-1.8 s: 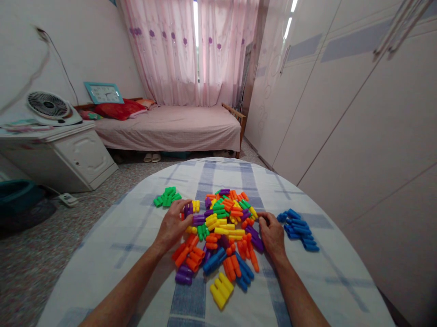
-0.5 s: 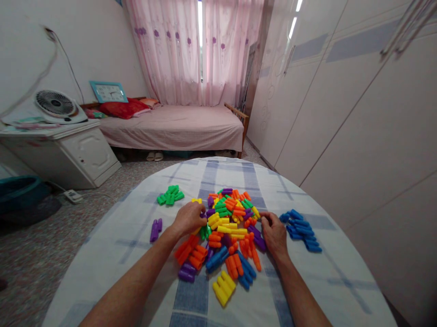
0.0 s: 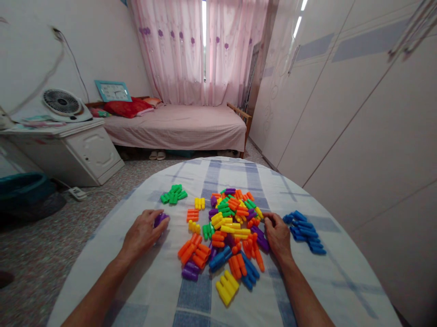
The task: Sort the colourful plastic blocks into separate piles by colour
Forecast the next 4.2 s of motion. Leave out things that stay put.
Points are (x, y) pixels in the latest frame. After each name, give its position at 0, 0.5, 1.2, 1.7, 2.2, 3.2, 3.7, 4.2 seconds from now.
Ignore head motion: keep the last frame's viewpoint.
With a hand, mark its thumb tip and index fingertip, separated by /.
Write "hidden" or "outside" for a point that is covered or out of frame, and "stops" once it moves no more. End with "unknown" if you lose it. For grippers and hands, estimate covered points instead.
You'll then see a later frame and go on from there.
purple plastic block: (213, 213) (213, 213) (208, 213) (196, 205) (157, 212) (157, 222) hidden hidden
purple plastic block: (214, 202) (214, 202) (214, 202) (214, 202) (214, 202) (176, 209) (155, 213) (148, 229)
left hand: (167, 219)/(164, 212) (191, 217)/(190, 206) (211, 217)/(213, 211) (195, 209)/(198, 197) (160, 212)/(158, 206) (215, 202)/(214, 198) (161, 212)/(159, 206) (201, 199)/(202, 193)

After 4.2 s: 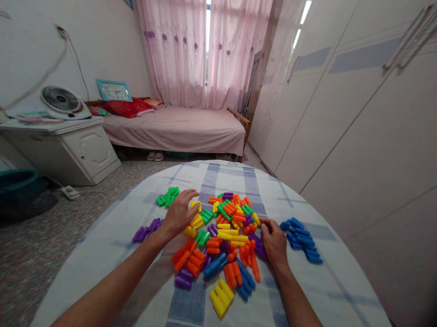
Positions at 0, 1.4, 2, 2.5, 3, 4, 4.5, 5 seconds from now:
purple plastic block: (228, 195) (152, 225) hidden hidden hidden hidden hidden hidden
green plastic block: (223, 211) (223, 211) (226, 213) (195, 187) (181, 190) hidden hidden hidden
green plastic block: hidden (222, 196) (222, 196) (222, 196) (222, 196) (181, 187) (182, 187) hidden
green plastic block: hidden hidden hidden (229, 204) (229, 204) (229, 204) (228, 202) (201, 184)
left hand: (197, 203)/(199, 196) (164, 217)/(165, 206) (229, 217)/(226, 200) (197, 194)/(195, 176) (209, 192)/(209, 188) (180, 186)/(182, 184) (231, 205)/(230, 201) (201, 186)/(202, 183)

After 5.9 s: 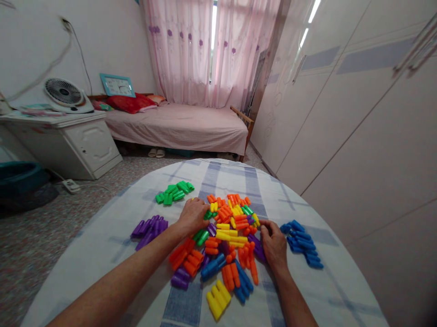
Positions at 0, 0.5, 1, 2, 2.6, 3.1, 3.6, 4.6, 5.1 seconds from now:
green plastic block: (208, 214) (188, 185) (184, 186) hidden hidden hidden hidden hidden hidden
green plastic block: (248, 210) (248, 210) (248, 210) (248, 210) (248, 210) (250, 213) (255, 213) (176, 198) hidden
left hand: (207, 221)/(209, 213) (188, 190)/(190, 182) (193, 205)/(194, 198) (203, 205)/(206, 205) (201, 203)/(205, 201) (201, 202)/(205, 202) (201, 202)/(205, 202) (197, 200)/(194, 195) (185, 202)/(186, 198)
right hand: (263, 226)/(259, 223) (263, 226)/(259, 223) (264, 226)/(259, 223) (263, 226)/(258, 223) (258, 224)/(255, 216) (256, 220)/(256, 216) (255, 214)/(254, 210) (189, 188)/(187, 186) (243, 204)/(242, 196)

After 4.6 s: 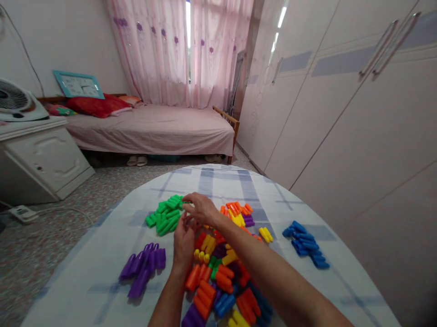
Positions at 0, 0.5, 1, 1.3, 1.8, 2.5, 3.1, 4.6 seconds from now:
orange plastic block: (246, 210) (246, 209) (256, 194) (257, 195) (258, 196) (260, 199) hidden hidden
orange plastic block: (234, 209) (234, 209) (234, 209) (234, 209) (246, 196) (253, 196) hidden hidden
orange plastic block: hidden hidden (230, 206) (230, 206) (230, 206) (230, 205) (243, 190) hidden
orange plastic block: hidden (224, 212) (224, 212) (224, 212) (224, 212) (224, 212) (224, 212) (242, 187)
left hand: (197, 218)/(191, 211) (184, 222)/(183, 216) (187, 221)/(185, 213) (194, 221)/(193, 216) (198, 223)/(199, 220) stops
right hand: (185, 205)/(183, 201) (245, 212)/(241, 203) (256, 199)/(254, 191) (249, 199)/(249, 191) (249, 195)/(246, 191) (233, 202)/(230, 199) (243, 192)/(241, 193) (237, 189)/(234, 188)

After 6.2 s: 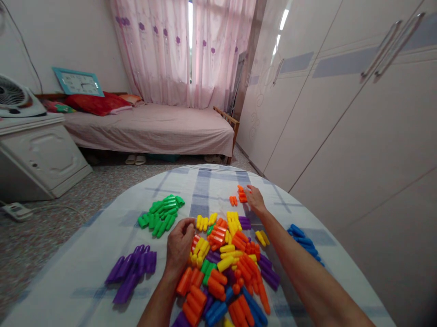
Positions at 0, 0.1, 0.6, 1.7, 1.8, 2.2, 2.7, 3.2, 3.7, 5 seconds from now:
orange plastic block: (221, 225) (221, 225) (218, 226) (243, 202) (243, 202) hidden hidden hidden hidden hidden
orange plastic block: hidden hidden hidden (221, 225) (220, 224) (242, 196) hidden hidden hidden hidden
orange plastic block: (216, 236) (216, 236) (216, 236) (216, 236) (216, 236) (216, 236) (216, 236) (215, 240) (242, 197) (245, 201)
green plastic block: (210, 230) (210, 230) (210, 230) (210, 230) (210, 230) (210, 230) (210, 230) (210, 230) (210, 230) (218, 237)
left hand: (193, 225)/(196, 222) (193, 226)/(196, 222) (193, 225)/(196, 222) (193, 225)/(196, 222) (193, 225)/(195, 222) (193, 225)/(195, 222) (193, 226)/(196, 222) (193, 225)/(196, 222) (193, 225)/(195, 222) (209, 232)/(211, 228)
right hand: (245, 189)/(242, 188) (239, 196)/(237, 192) (217, 238)/(214, 222) (222, 231)/(215, 221) (221, 232)/(214, 221) (240, 201)/(237, 192) (229, 209)/(227, 202) (212, 249)/(214, 238) (241, 194)/(241, 193) (267, 228)/(258, 222)

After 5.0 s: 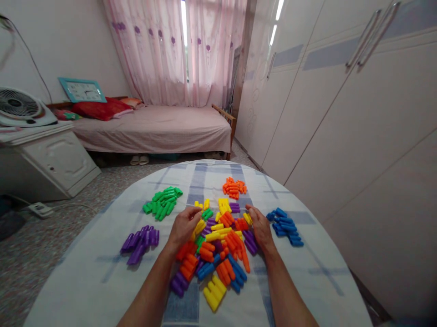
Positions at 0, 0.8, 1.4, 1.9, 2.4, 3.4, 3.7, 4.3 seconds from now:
green plastic block: (206, 214) (174, 203) (170, 207) stops
purple plastic block: hidden (214, 221) (214, 221) (214, 221) (214, 221) (216, 218) (217, 216) (154, 228)
left hand: (202, 213)/(204, 211) (180, 208)/(179, 199) (187, 213)/(189, 206) (197, 226)/(197, 222) (193, 221)/(192, 214) (211, 221)/(216, 215) (216, 221)/(215, 215) (153, 236)/(149, 225)

